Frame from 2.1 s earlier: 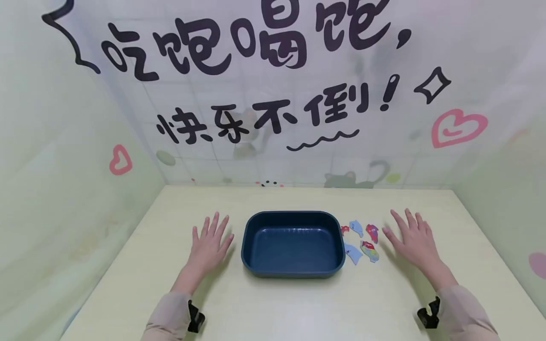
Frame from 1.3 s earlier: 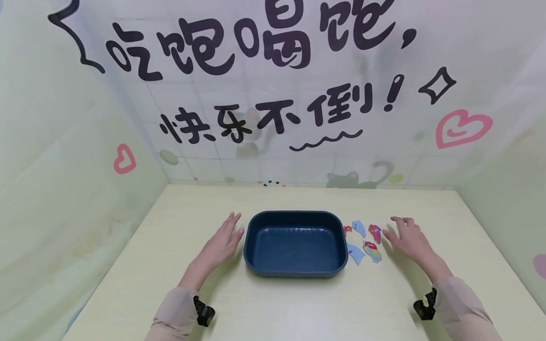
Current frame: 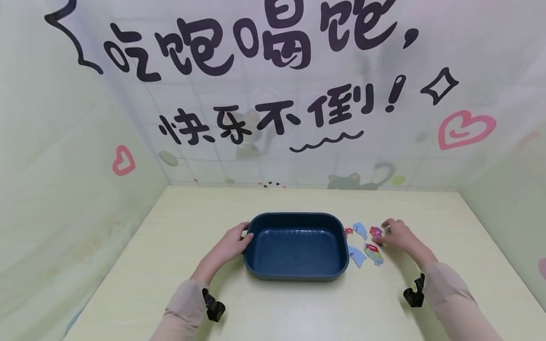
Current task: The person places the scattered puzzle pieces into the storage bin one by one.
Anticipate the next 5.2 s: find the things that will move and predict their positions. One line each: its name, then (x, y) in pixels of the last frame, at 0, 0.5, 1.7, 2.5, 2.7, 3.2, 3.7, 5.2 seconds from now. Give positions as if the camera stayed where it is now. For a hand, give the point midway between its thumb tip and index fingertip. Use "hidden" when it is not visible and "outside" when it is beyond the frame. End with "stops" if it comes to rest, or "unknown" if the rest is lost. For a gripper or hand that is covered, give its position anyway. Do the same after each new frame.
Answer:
pink puzzle piece: (376, 234) (375, 234) (374, 231) (374, 228) (374, 227) (369, 223) (362, 220) (330, 222)
right hand: (369, 233) (369, 236) (369, 232) (368, 226) (367, 225) (360, 221) (353, 218) (321, 218)

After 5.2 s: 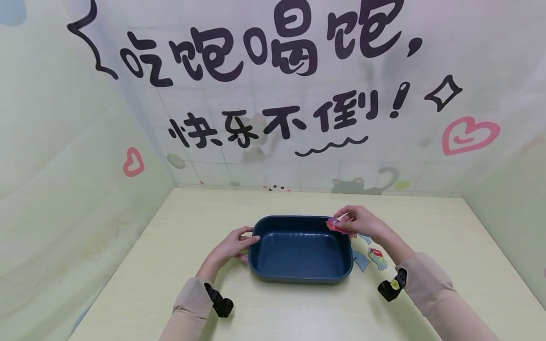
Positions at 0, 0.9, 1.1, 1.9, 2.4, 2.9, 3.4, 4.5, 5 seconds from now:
pink puzzle piece: (334, 225) (316, 227) (312, 228) (303, 230) (295, 230) (287, 232) (282, 234) (276, 245) (276, 245)
right hand: (326, 221) (308, 223) (304, 223) (294, 225) (285, 225) (279, 227) (274, 229) (269, 234) (276, 231)

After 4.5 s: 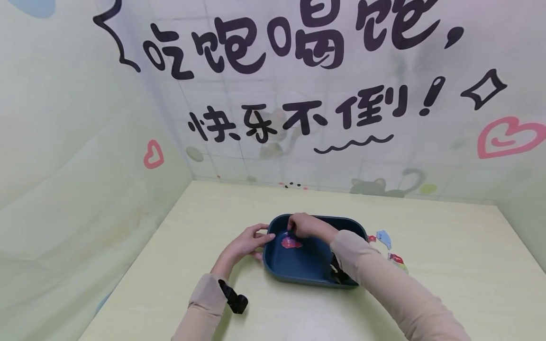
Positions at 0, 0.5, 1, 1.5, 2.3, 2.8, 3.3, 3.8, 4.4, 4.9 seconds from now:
right hand: (284, 231) (291, 229) (312, 222) (333, 218) (353, 219) (369, 230) (375, 234) (371, 237) (374, 235) (378, 233)

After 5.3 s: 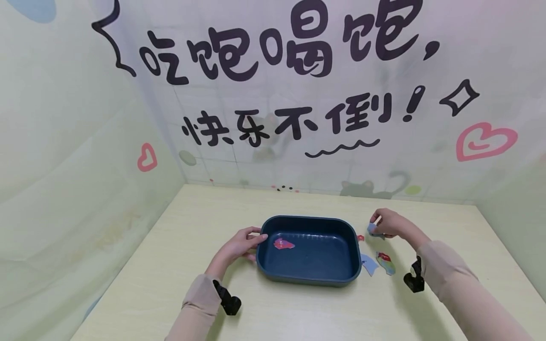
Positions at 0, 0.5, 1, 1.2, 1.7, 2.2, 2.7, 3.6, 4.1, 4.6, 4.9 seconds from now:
light blue puzzle piece: (373, 229) (364, 225) (346, 225) (343, 227) (331, 231) (324, 233) (316, 237) (307, 243) stops
right hand: (362, 229) (351, 224) (336, 223) (331, 225) (319, 227) (313, 229) (306, 233) (298, 238) (299, 237) (304, 236) (310, 231)

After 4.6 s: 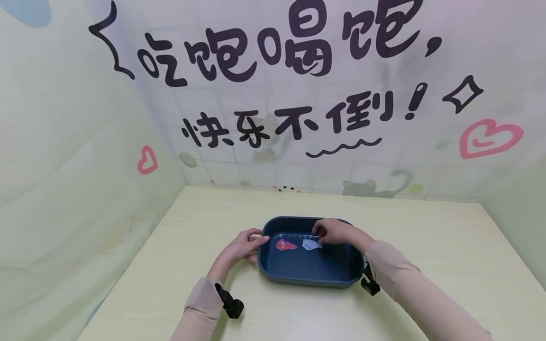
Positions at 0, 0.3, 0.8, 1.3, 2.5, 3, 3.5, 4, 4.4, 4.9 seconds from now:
small red puzzle piece: (363, 239) (363, 239) (363, 239) (363, 239) (362, 237) (363, 236) (363, 235) (364, 228) (361, 223) (354, 218)
right hand: (306, 237) (312, 232) (329, 219) (346, 216) (351, 237) (352, 239) (353, 236) (352, 227) (351, 221) (344, 217)

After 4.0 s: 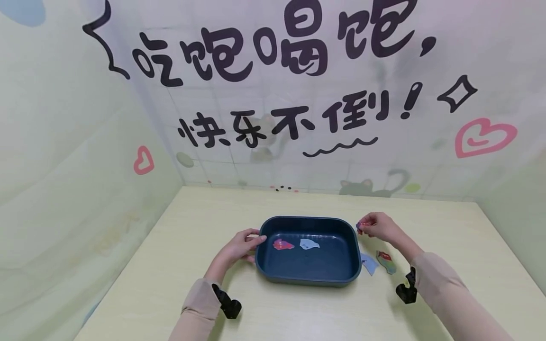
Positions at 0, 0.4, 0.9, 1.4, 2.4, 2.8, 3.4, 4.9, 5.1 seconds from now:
small red puzzle piece: (361, 227) (358, 222) (351, 217) (339, 222) (328, 246) stops
right hand: (349, 226) (348, 220) (341, 216) (329, 220) (319, 240) (317, 238) (329, 224) (375, 257) (375, 257)

